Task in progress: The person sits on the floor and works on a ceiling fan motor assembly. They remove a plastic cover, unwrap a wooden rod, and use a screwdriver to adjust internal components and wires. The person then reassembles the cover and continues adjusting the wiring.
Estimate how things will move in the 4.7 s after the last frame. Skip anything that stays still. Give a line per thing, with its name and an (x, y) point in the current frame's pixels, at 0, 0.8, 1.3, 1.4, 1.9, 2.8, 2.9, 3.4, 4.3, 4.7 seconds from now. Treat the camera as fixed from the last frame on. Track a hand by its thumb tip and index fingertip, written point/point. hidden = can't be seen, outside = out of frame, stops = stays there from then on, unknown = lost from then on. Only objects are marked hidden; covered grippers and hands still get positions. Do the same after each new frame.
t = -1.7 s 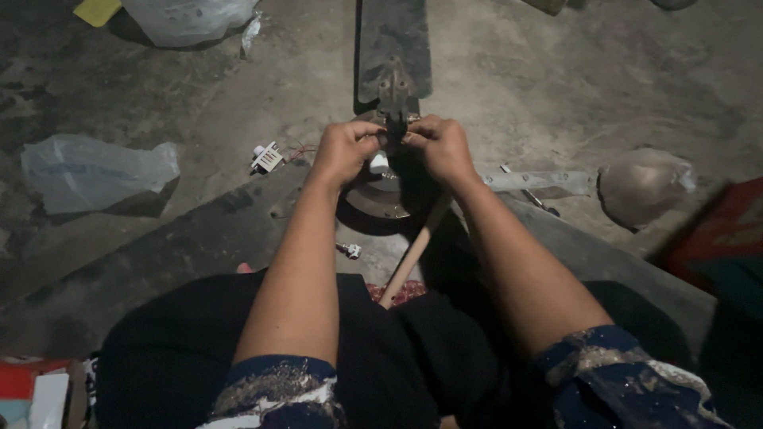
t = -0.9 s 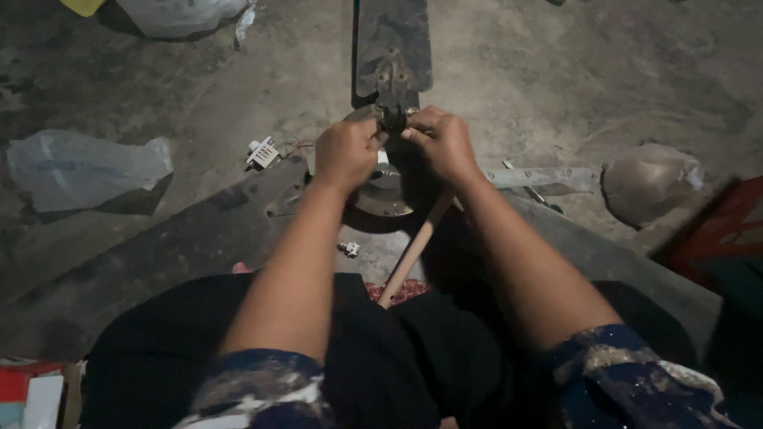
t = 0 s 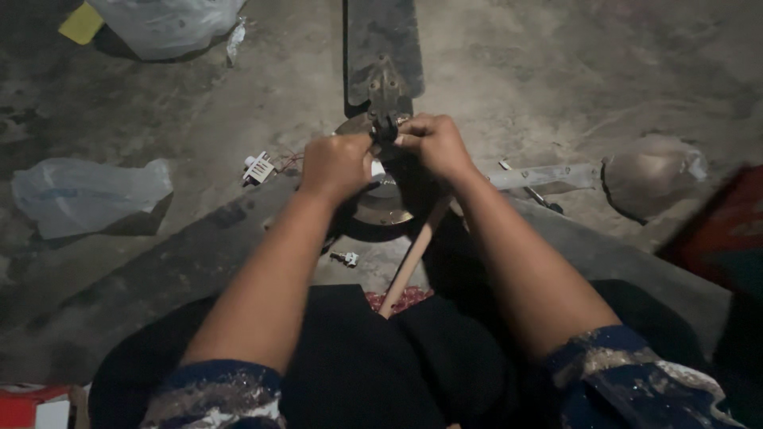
left hand: (369, 151)/(363, 152) (369, 153)/(365, 149) (374, 170)/(371, 159) (361, 164)/(359, 149) (373, 150)/(368, 144) (372, 140)/(367, 145) (374, 139)/(371, 147) (378, 140)/(372, 147) (378, 144)/(373, 149) (377, 147)/(378, 142)
right hand: (398, 144)/(396, 134) (394, 142)/(395, 132) (410, 128)/(407, 114) (418, 137)/(412, 128) (397, 158)/(395, 148) (394, 153)/(414, 132) (396, 151)/(400, 129) (394, 156)/(394, 138) (403, 161)/(420, 145) (400, 153)/(404, 136)

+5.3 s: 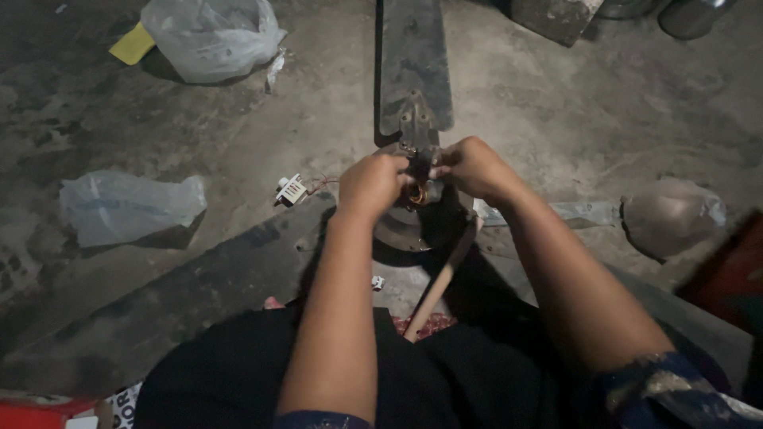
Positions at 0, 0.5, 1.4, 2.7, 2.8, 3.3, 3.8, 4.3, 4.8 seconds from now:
left hand: (408, 179)/(405, 174) (400, 176)/(408, 167) (411, 170)/(415, 165) (417, 174)/(420, 180) (416, 176)/(419, 178) (412, 174)/(413, 167) (414, 179)/(421, 171) stops
right hand: (433, 175)/(430, 170) (439, 180)/(441, 172) (438, 186)/(445, 176) (440, 190)/(440, 177) (440, 188)/(439, 179) (438, 190)/(441, 176) stops

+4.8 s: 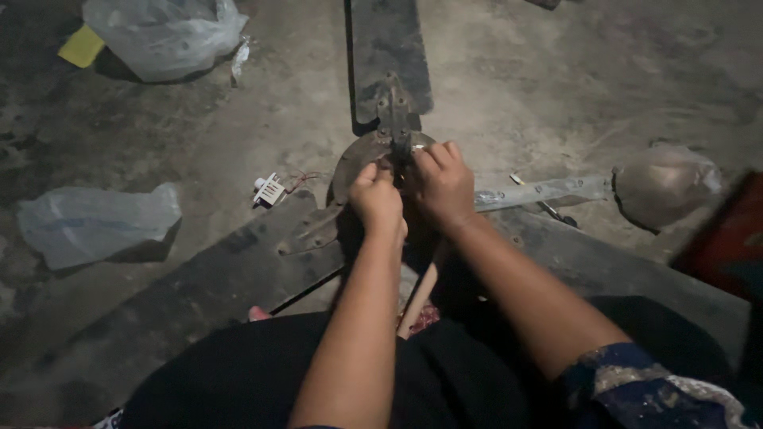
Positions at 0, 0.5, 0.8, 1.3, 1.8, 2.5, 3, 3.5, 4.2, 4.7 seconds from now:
dark three-blade ceiling fan: (392, 185) (394, 186) (396, 188) (397, 189) (393, 187) (394, 192) (379, 179) (376, 205) (381, 165) (393, 191)
left hand: (385, 159)/(394, 155) (389, 160)/(391, 157) (389, 165)/(389, 155) (382, 174)/(386, 167) (391, 171)/(388, 158) (376, 175)/(374, 181) (375, 160)/(362, 153) (462, 284)/(463, 254) (474, 230)/(474, 205) (494, 323)/(486, 305)
right hand: (412, 171)/(414, 154) (412, 164)/(416, 151) (411, 162)/(413, 149) (416, 156)/(415, 164) (407, 165)/(408, 147) (409, 168)/(409, 149) (402, 160)/(394, 135) (584, 280)/(573, 228) (579, 207)/(603, 174) (583, 293)/(596, 267)

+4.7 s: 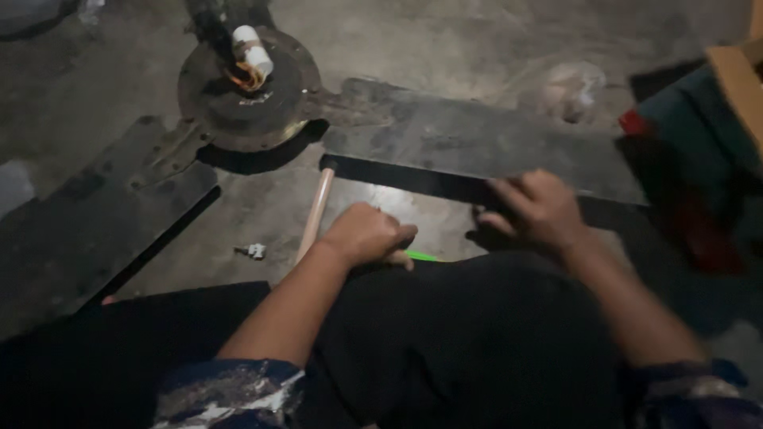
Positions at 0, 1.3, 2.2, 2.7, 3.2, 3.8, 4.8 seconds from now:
dark three-blade ceiling fan: (249, 93) (249, 93) (249, 93) (249, 93) (249, 93) (271, 100) (271, 47)
tan wooden-looking rod with slotted end: (315, 218) (309, 214) (328, 226) (322, 244) stops
left hand: (404, 258)/(398, 242) (329, 222)/(312, 211) (270, 159)/(280, 155) (226, 232)/(237, 234) (282, 204)/(288, 202) (186, 177)/(213, 182) (138, 117)/(194, 125)
right hand: (485, 215)/(497, 188) (541, 279)/(554, 241) (439, 143)/(444, 143) (312, 211)/(315, 204) (287, 224)/(277, 203) (306, 169)/(304, 170) (338, 98)/(318, 96)

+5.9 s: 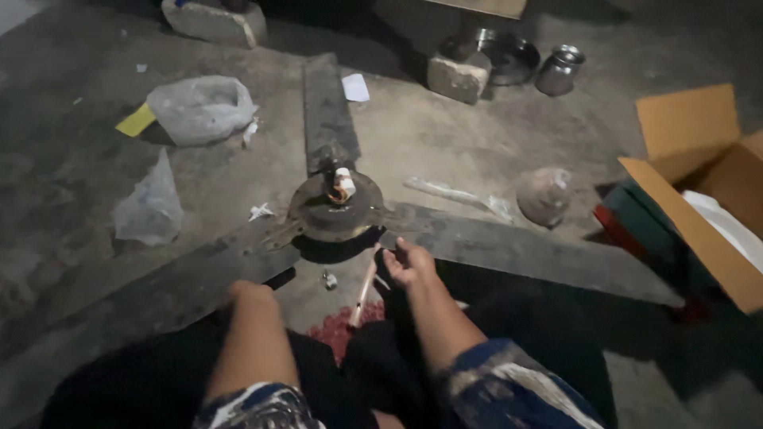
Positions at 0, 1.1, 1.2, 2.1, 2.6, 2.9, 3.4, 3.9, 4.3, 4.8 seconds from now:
dark three-blade ceiling fan: (336, 206) (353, 202) (354, 197) (356, 193) (350, 197) (347, 198) (346, 193) stops
small green-handled screwdriver: (438, 262) (438, 262) (438, 262) (438, 262) (443, 216) (429, 187) (380, 196) (376, 195) (377, 195) (381, 233)
left hand: (245, 280)/(246, 292) (382, 230)/(345, 204) (390, 230)/(352, 202) (327, 210)/(326, 202) (348, 205)/(341, 187) (346, 204)/(343, 193) (350, 203)/(334, 191) (349, 201)/(340, 177) (351, 196)/(340, 183) (351, 192)/(342, 185)
right hand: (399, 237)/(397, 244) (464, 230)/(467, 234) (453, 240)/(455, 243) (486, 217)/(493, 216) (454, 238)/(461, 237) (439, 203)/(440, 199) (397, 213)/(390, 214) (392, 210)/(386, 212) (393, 210)/(386, 212) (400, 243)/(398, 244)

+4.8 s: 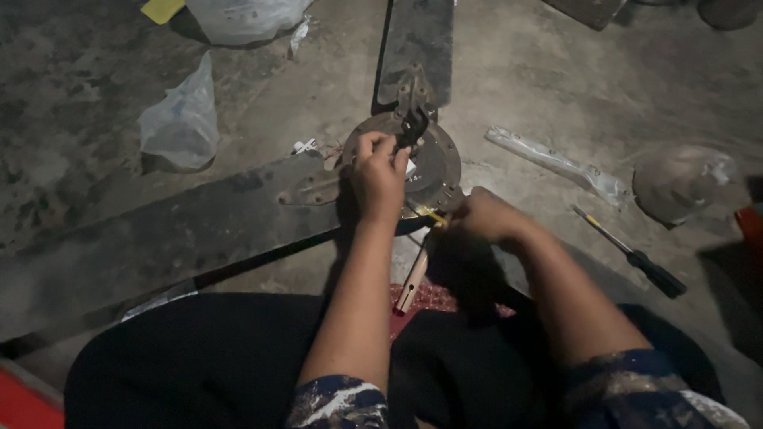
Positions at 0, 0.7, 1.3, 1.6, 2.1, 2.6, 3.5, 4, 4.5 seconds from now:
small green-handled screwdriver: (436, 218) (434, 275) stops
left hand: (407, 151)/(396, 139) (398, 162)/(396, 155) (402, 145)/(404, 142) (401, 151)/(408, 144) (401, 152)/(408, 144) (403, 149)/(404, 139) (393, 148)/(400, 142) (406, 158)/(401, 147) (416, 166)/(395, 155)
right hand: (454, 226)/(450, 224) (431, 148)/(428, 153) (427, 154)/(432, 141) (436, 153)/(437, 140) (431, 161)/(427, 141) (431, 157)/(434, 148) (429, 159)/(430, 150) (430, 153)/(422, 145) (431, 153)/(427, 150)

